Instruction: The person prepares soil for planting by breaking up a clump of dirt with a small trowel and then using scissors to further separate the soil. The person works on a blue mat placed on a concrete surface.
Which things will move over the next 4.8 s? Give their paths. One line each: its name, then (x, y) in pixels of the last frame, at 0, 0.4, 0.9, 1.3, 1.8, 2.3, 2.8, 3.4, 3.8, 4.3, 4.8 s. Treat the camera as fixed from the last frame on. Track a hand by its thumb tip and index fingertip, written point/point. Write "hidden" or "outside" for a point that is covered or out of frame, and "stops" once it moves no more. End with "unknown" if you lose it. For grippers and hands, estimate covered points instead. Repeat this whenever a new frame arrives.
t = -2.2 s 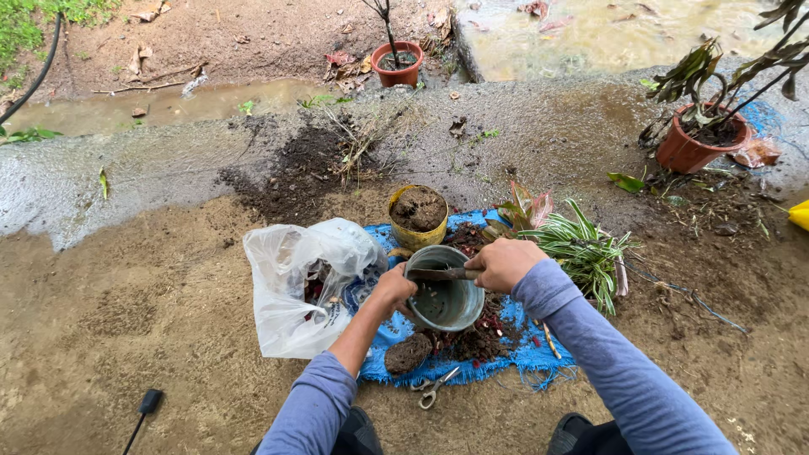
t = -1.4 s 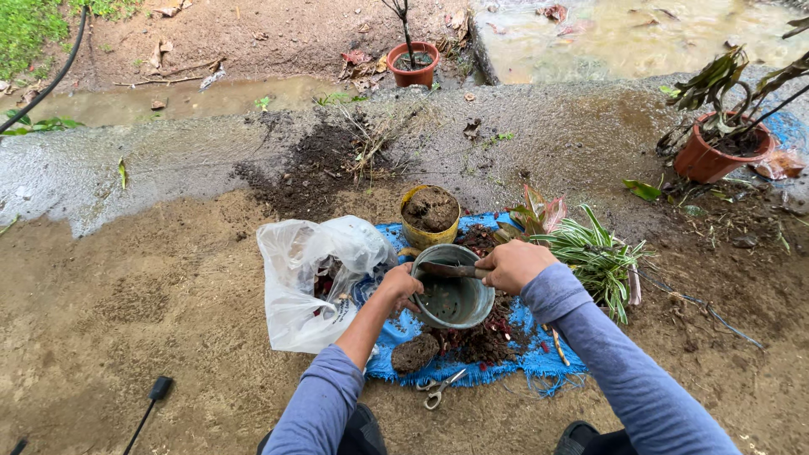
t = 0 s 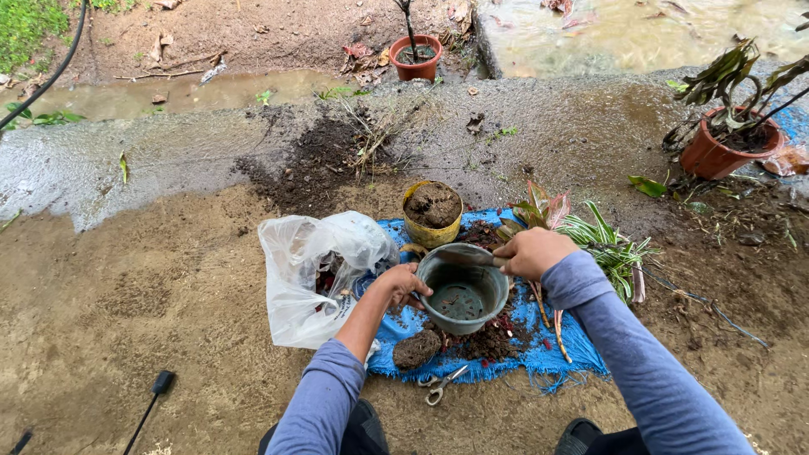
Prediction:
gray-green plastic flower pot: (461, 288) (461, 292) (456, 287) (455, 287) (459, 281) (461, 273) (441, 275) (478, 226) (488, 220) (433, 252) (452, 259)
knife-like metal trowel: (473, 259) (465, 275) (478, 265) (459, 302) (472, 270) (476, 269) (477, 265) (496, 275) (494, 276) (490, 277) (470, 260)
left hand: (430, 290)/(416, 266) (430, 297)/(433, 268) (423, 288)/(428, 258) (421, 287)/(431, 251) (427, 278)/(433, 246) (426, 272)/(430, 239) (415, 281)/(431, 246) (446, 256)/(497, 250) (461, 261)/(511, 266) (404, 267)/(402, 223) (419, 266)/(421, 228)
right hand: (498, 270)/(495, 255) (501, 282)/(495, 269) (497, 272)/(499, 268) (484, 302)/(477, 300) (493, 278)/(499, 283) (495, 278)/(500, 280) (497, 273)/(494, 263) (493, 283)/(496, 273) (515, 269)/(508, 267) (517, 282)/(513, 271) (489, 266)/(486, 264)

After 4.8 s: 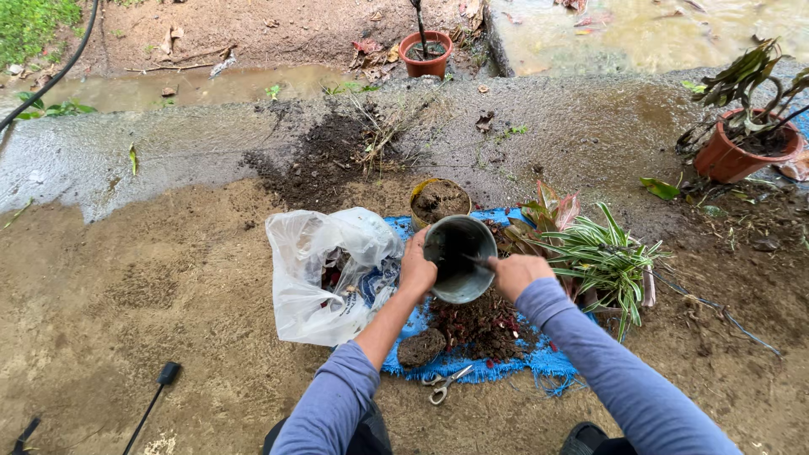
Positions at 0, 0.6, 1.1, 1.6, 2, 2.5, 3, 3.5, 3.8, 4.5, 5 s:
gray-green plastic flower pot: (459, 259) (418, 279) (409, 277) (426, 271) (431, 291) (424, 282) (420, 279) (383, 287) (394, 279) (402, 271) (402, 271)
knife-like metal trowel: (478, 260) (503, 260) (469, 272) (464, 271) (459, 270) (452, 279) (464, 271) (485, 278) (494, 278) (504, 284) (548, 274)
pile of dark potting soil: (478, 318) (478, 318) (478, 318) (478, 318) (478, 318) (478, 318) (478, 318) (478, 318) (478, 318) (478, 318) (472, 260)
left hand: (425, 264)/(428, 227) (384, 284)/(377, 269) (428, 303)/(411, 280) (433, 275)/(431, 266) (421, 275)/(417, 273) (430, 273)/(428, 268) (436, 277)/(434, 267) (413, 297)/(414, 296) (415, 303)/(416, 298) (457, 304)/(460, 278) (504, 287)/(479, 251)
right hand: (496, 267)/(493, 265) (526, 272)/(529, 267) (480, 298)/(483, 307) (473, 306)/(479, 309) (468, 305)/(477, 309) (464, 310)/(470, 312) (473, 305)/(477, 309) (491, 309)/(496, 313) (501, 310)/(509, 310) (521, 297)/(527, 299) (569, 286)/(583, 288)

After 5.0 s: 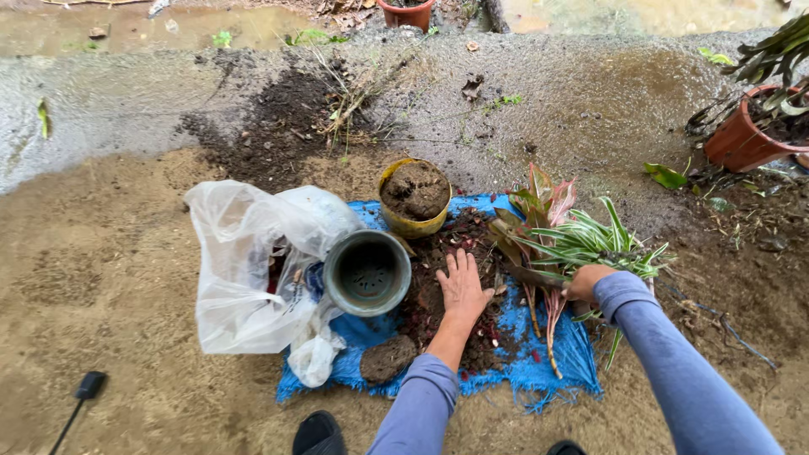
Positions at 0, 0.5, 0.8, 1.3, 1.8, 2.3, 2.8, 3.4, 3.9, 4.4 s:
knife-like metal trowel: (541, 278) (533, 259) (539, 252) (534, 249) (524, 259) (515, 269) (498, 283) (532, 256) (505, 282) (493, 270)
pile of dark potting soil: (455, 291) (460, 273) (484, 267) (491, 285) (480, 296) (475, 277) (470, 264) (465, 263) (465, 273) (460, 269)
left hand: (493, 293)/(467, 252) (491, 271)/(490, 257) (495, 260)/(500, 252) (443, 339)/(444, 336) (478, 338)/(453, 312) (474, 323)/(464, 256) (456, 283)/(459, 257) (478, 308)/(448, 255) (469, 305)/(465, 252) (449, 272)/(450, 259)
right hand: (563, 292)/(578, 294) (554, 266)/(569, 265) (558, 264)/(571, 262) (556, 262)/(552, 245) (551, 275)/(554, 265) (533, 290)/(531, 277) (511, 291)/(508, 272) (552, 282)/(555, 262) (519, 301)/(517, 283) (514, 285)/(507, 268)

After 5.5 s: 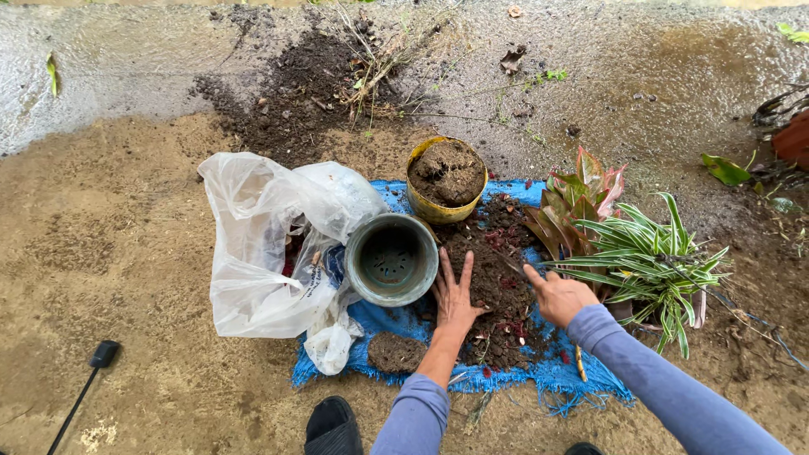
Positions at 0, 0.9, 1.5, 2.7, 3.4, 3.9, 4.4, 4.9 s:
knife-like metal trowel: (516, 268) (521, 284) (516, 275) (527, 277) (558, 274) (536, 305) (517, 301) (529, 251)
pile of dark potting soil: (487, 286) (493, 292) (493, 295) (497, 300) (497, 300) (483, 285) (483, 280) (493, 292)
small brown scrap of debris: hidden hidden hidden (474, 264) (519, 141) (563, 24) stops
left hand: (488, 313)/(467, 251) (474, 283)/(480, 264) (473, 280)/(469, 272) (484, 265)/(485, 265) (517, 271)/(476, 232) (491, 344)/(455, 295) (466, 320)/(469, 271) (471, 283)/(472, 249)
right hand: (541, 291)/(529, 265) (555, 310)/(536, 278) (557, 307)/(536, 276) (553, 304)/(548, 278) (574, 304)/(574, 277) (555, 345)/(556, 315) (540, 331)/(531, 304) (572, 281)/(550, 252)

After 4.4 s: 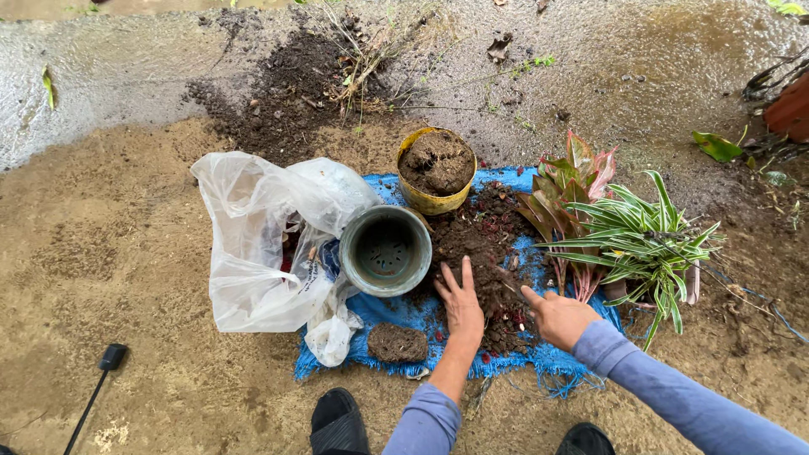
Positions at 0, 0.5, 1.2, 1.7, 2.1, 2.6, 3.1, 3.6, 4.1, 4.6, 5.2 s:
knife-like metal trowel: (512, 284) (520, 232) (502, 220) (533, 245) (520, 259) (519, 291) (516, 262) (516, 257) (508, 260) (503, 277) (519, 226)
pile of dark potting soil: (478, 265) (487, 276) (479, 276) (479, 275) (485, 273) (483, 276) (487, 279) (486, 281) (474, 280) (471, 290) (456, 315)
left hand: (464, 305)/(464, 256) (466, 268)/(466, 234) (494, 267)/(462, 221) (494, 299)/(447, 261) (496, 308)/(465, 252) (466, 292)/(477, 253) (464, 265)/(469, 241) (465, 262)/(464, 251) (496, 327)/(465, 269) (454, 274)/(458, 258) (448, 280)/(434, 284)
right hand: (536, 313)/(526, 287) (562, 260)/(541, 233) (545, 258)/(530, 227) (558, 287)/(557, 257) (536, 289)/(534, 260) (532, 309)/(527, 282) (550, 285)/(531, 257) (552, 280)/(535, 259) (521, 289)/(525, 263) (529, 294)/(519, 272) (479, 245)/(488, 241)

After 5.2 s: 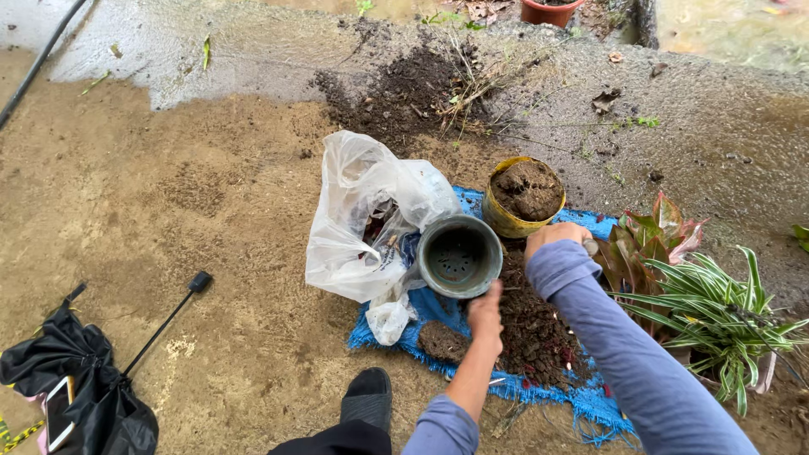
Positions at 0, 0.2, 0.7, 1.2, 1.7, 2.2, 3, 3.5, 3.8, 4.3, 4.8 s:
gray-green plastic flower pot: (459, 257) (445, 253) (432, 236) stops
knife-like metal trowel: (589, 246) (503, 241) (502, 232) (518, 248) (537, 275) (540, 273) (571, 263) (552, 324) (559, 301) (566, 232) (557, 270)
pile of dark potting soil: (531, 322) (531, 322) (531, 322) (522, 297) (518, 292) (518, 292) (521, 291) (523, 287) (523, 287) stops
left hand: (501, 288)/(485, 290) (445, 279)/(432, 281) (436, 271)/(417, 278) (514, 319)/(462, 265) (518, 318)/(492, 254) (492, 287)/(486, 260) (527, 333)/(496, 264) (517, 317)/(537, 270) (513, 290)/(516, 269) (525, 278)/(502, 235) (535, 291)/(498, 239)
right hand: (546, 257)/(555, 255) (520, 245)/(520, 246) (546, 246)/(517, 228) (558, 254)/(531, 247) (552, 297)/(547, 273) (559, 281)/(541, 266) (592, 295)/(593, 272) (556, 338)/(556, 324) (567, 315)/(565, 294) (586, 257)/(584, 237) (585, 303)/(573, 271)

